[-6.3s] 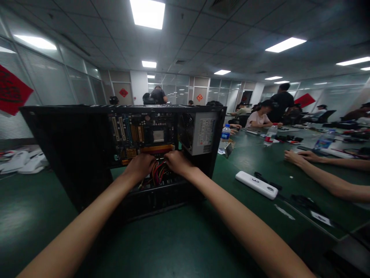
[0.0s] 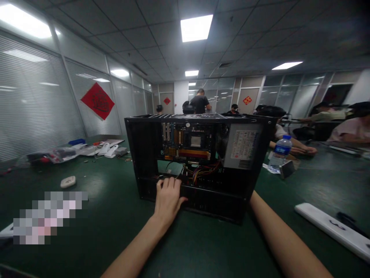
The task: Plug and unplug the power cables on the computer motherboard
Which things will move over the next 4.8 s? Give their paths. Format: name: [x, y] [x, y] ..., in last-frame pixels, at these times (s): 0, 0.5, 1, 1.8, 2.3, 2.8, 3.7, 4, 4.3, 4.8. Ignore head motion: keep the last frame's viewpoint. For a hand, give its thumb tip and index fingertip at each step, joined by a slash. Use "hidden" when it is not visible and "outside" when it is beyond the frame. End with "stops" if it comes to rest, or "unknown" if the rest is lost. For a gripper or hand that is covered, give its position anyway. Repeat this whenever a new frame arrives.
multicolored motherboard power cable with black connector: [197, 174] [197, 174] [196, 175] [190, 162] [190, 162] [191, 162] [195, 162] [190, 165] [191, 170] [194, 171]
left hand: [184, 197]/[180, 183] [185, 185]/[183, 176] [187, 174]/[190, 174] [187, 156]/[188, 149] [186, 156]/[189, 150] [187, 155]/[189, 150] [191, 155]/[195, 148] [187, 158]/[194, 153] [186, 163]/[190, 160] [188, 164]/[190, 165]

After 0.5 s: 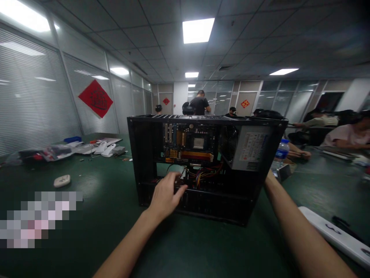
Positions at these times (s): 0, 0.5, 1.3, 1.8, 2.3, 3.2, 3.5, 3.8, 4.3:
multicolored motherboard power cable with black connector: [200, 177] [198, 176] [192, 163] [192, 163] [193, 163] [197, 163] [191, 166] [192, 172] [195, 173]
left hand: [186, 187]/[184, 177] [188, 176]/[190, 175] [188, 157]/[189, 150] [188, 157]/[190, 151] [189, 156]/[191, 151] [193, 156]/[197, 149] [188, 159]/[195, 154] [187, 164]/[190, 162] [189, 165]/[190, 166]

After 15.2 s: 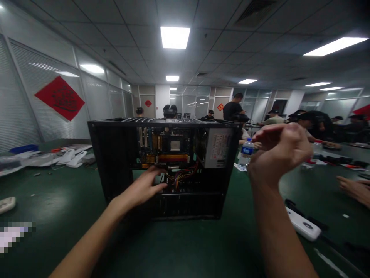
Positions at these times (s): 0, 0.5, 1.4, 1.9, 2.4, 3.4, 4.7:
multicolored motherboard power cable with black connector: [178, 180] [167, 179] [172, 162] [172, 161] [168, 159] [169, 174] [170, 176]
left hand: [166, 183]/[167, 172] [167, 174]/[168, 174] [167, 154]/[170, 146] [170, 152]/[171, 144] [168, 150]/[170, 139] [165, 164]/[172, 161] [168, 172]/[172, 170]
right hand: [290, 127]/[268, 133] [159, 166]/[164, 167] [174, 151]/[170, 142] [175, 149]/[172, 141] [183, 151]/[168, 141] [180, 166]/[180, 165] [177, 170]/[177, 169]

